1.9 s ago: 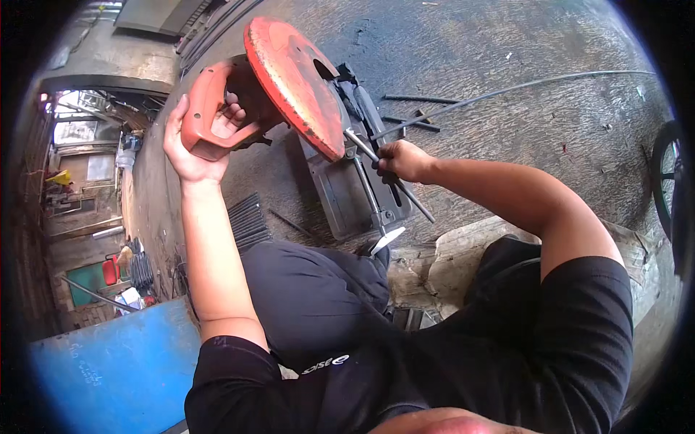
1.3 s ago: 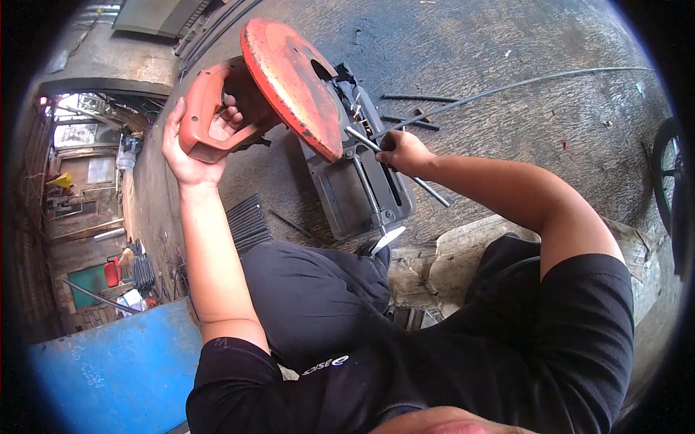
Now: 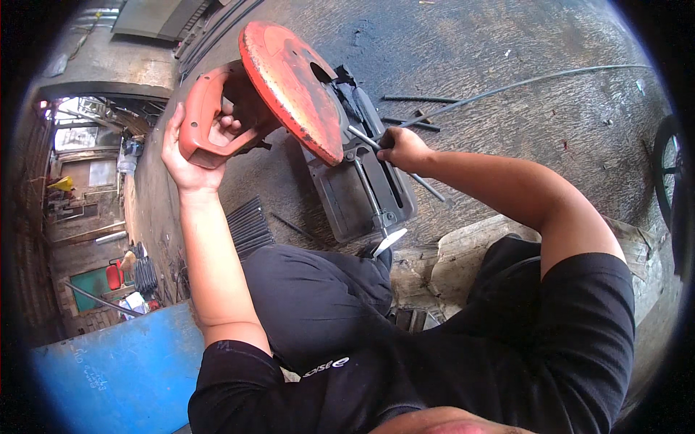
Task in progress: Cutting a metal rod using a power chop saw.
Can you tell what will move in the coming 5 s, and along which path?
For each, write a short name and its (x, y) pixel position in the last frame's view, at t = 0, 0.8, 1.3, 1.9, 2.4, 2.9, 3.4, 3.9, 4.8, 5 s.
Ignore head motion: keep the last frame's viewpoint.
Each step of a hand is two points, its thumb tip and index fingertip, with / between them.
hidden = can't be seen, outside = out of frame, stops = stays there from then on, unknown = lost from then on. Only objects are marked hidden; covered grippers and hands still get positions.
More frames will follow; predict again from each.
short metal rod: (396, 163) (396, 173) (395, 162) (401, 157) (413, 100) stops
right hand: (379, 156)/(383, 149) (380, 156)/(377, 162) (377, 154)/(379, 149) (382, 144)/(383, 151) (377, 113)/(383, 110) (377, 114)/(378, 112) (376, 115)/(377, 112) unknown

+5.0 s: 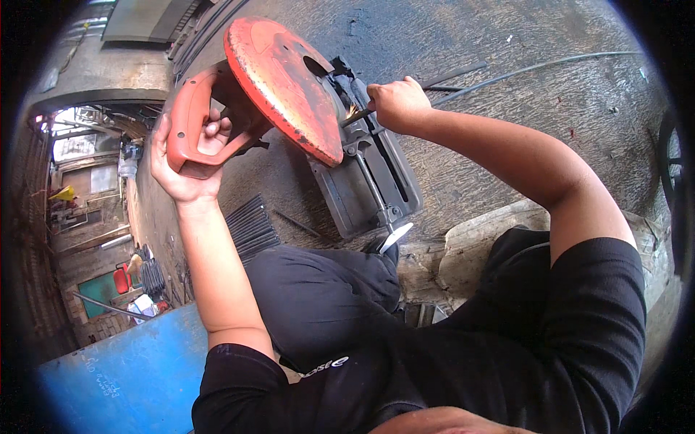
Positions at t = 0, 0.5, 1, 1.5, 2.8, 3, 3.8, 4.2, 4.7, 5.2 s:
short metal rod: (412, 92) (412, 92) (411, 92) (412, 92) (411, 91) (410, 92) (413, 94) (413, 94) (416, 95) (442, 82)
orange chop saw head with handle: (261, 104) (260, 105) (260, 105) (260, 105) (259, 104) (258, 103) (259, 105) (259, 105) (258, 106) (246, 116)
left hand: (161, 122)/(195, 94) (160, 123)/(196, 94) (161, 122)/(203, 95) (160, 122)/(203, 93) (160, 124)/(203, 94) (160, 122)/(202, 92) (161, 122)/(202, 94) (160, 123)/(203, 94) (161, 122)/(203, 95) (167, 116)/(209, 94)
right hand: (378, 107)/(377, 104) (375, 108)/(377, 104) (376, 109)/(377, 105) (373, 110)/(378, 106) (378, 105)/(380, 105) (377, 107)/(378, 105) (377, 111)/(380, 108) (376, 111)/(380, 108) (376, 111)/(380, 107) (406, 79)/(411, 78)

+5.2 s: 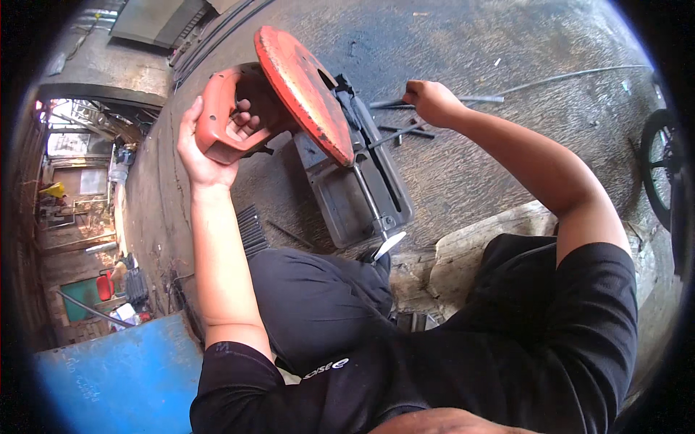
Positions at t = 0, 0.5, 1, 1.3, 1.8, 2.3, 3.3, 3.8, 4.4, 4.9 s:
short metal rod: (437, 100) (394, 117) (262, 279) (292, 225) (282, 251) (277, 256) (328, 195) (299, 192) (288, 237) (289, 238)
orange chop saw head with handle: (279, 106) (273, 93) stops
left hand: (192, 103)/(232, 90) (194, 120)/(216, 104) (217, 254)/(241, 227) (204, 225)/(231, 199) (127, 219)/(203, 146) (126, 227)/(194, 162) (321, 228)/(317, 207) (269, 186)/(273, 185) (143, 219)/(233, 134) (156, 213)/(250, 157)
right hand: (405, 96)/(409, 96) (374, 70)/(372, 96) (311, 227)/(302, 212) (341, 257)/(337, 236) (335, 269)/(340, 250) (331, 274)/(343, 256) (362, 151)/(343, 187) (332, 233)/(338, 212) (331, 252)/(319, 230) (328, 258)/(328, 231)

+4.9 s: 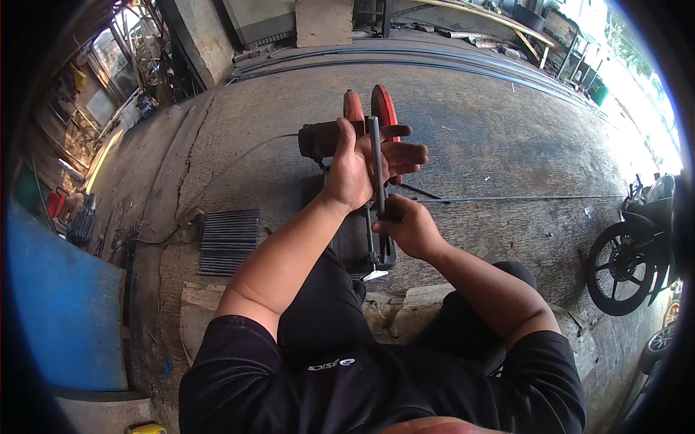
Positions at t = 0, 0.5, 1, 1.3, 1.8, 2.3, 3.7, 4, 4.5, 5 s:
short metal rod: (379, 190) (392, 185) (319, 163) (226, 164) (200, 256) (221, 276) (237, 279) (236, 279) stops
left hand: (331, 119)/(411, 133) (394, 153)/(404, 149) (293, 124)/(294, 125) (201, 117)/(202, 120) (182, 244)/(183, 247) (211, 273)/(214, 278) (221, 275)/(221, 282) (219, 274)/(216, 281) (211, 271)/(202, 275) (210, 271)/(202, 273)
right hand: (376, 226)/(380, 212) (385, 214)/(382, 204) (333, 185)/(333, 173) (247, 182)/(253, 167) (213, 260)/(216, 254) (237, 277)/(237, 276) (273, 293)/(273, 292) (272, 293)/(274, 291) stops

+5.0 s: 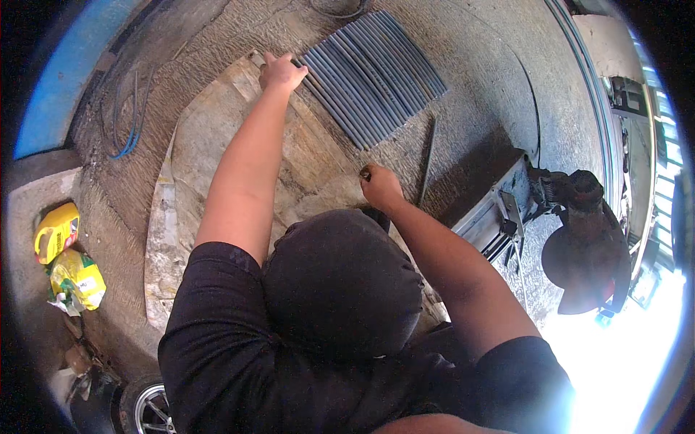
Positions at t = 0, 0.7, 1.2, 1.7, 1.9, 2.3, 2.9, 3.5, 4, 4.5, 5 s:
short metal rod: (327, 103) (324, 106) (327, 106) (327, 109) (326, 109) (326, 108) (348, 107) stops
short metal rod: (428, 161) (428, 161) (428, 161) (428, 161) (428, 161) (428, 161) (428, 161) (443, 161) (479, 173) (589, 221) (541, 242)
left hand: (306, 67)/(288, 55) (306, 79)/(292, 84) (313, 83)/(301, 92) (314, 83)/(302, 94) (314, 83)/(303, 94) (314, 83)/(303, 92) (367, 119)/(355, 115) (414, 171)/(415, 153) (451, 137)/(444, 148) (584, 143)/(568, 142) (534, 182)/(513, 177)
right hand: (364, 180)/(366, 173) (362, 178)/(363, 173) (365, 178)/(367, 170) (359, 174)/(362, 167) (359, 174)/(360, 167) (360, 174)/(363, 166) (375, 151)/(379, 145) (420, 173)/(425, 173) (451, 174)/(453, 171) (557, 202)/(571, 193) (525, 228)/(534, 214)

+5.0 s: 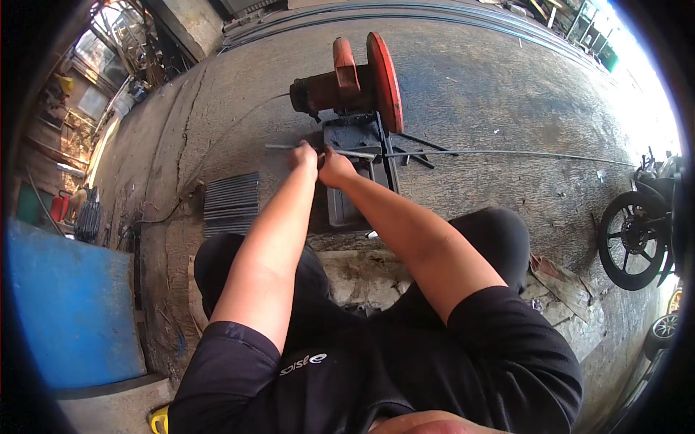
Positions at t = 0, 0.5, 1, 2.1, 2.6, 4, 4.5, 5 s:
short metal rod: (317, 152) (335, 156) (337, 165) (342, 162) (342, 162) (342, 162) (341, 169) (340, 174)
left hand: (302, 139)/(304, 153) (322, 151)/(324, 163) (325, 159)/(333, 170) (388, 166)/(385, 172) (403, 165)/(403, 170) (325, 171)/(329, 175) (314, 168)/(318, 172) (315, 174)/(316, 175)
right hand: (319, 159)/(329, 143) (336, 167)/(343, 153) (341, 173)/(345, 168) (395, 169)/(395, 170) (425, 165)/(413, 166) (409, 158)/(407, 161) (413, 159)/(409, 165) (418, 161)/(416, 163)

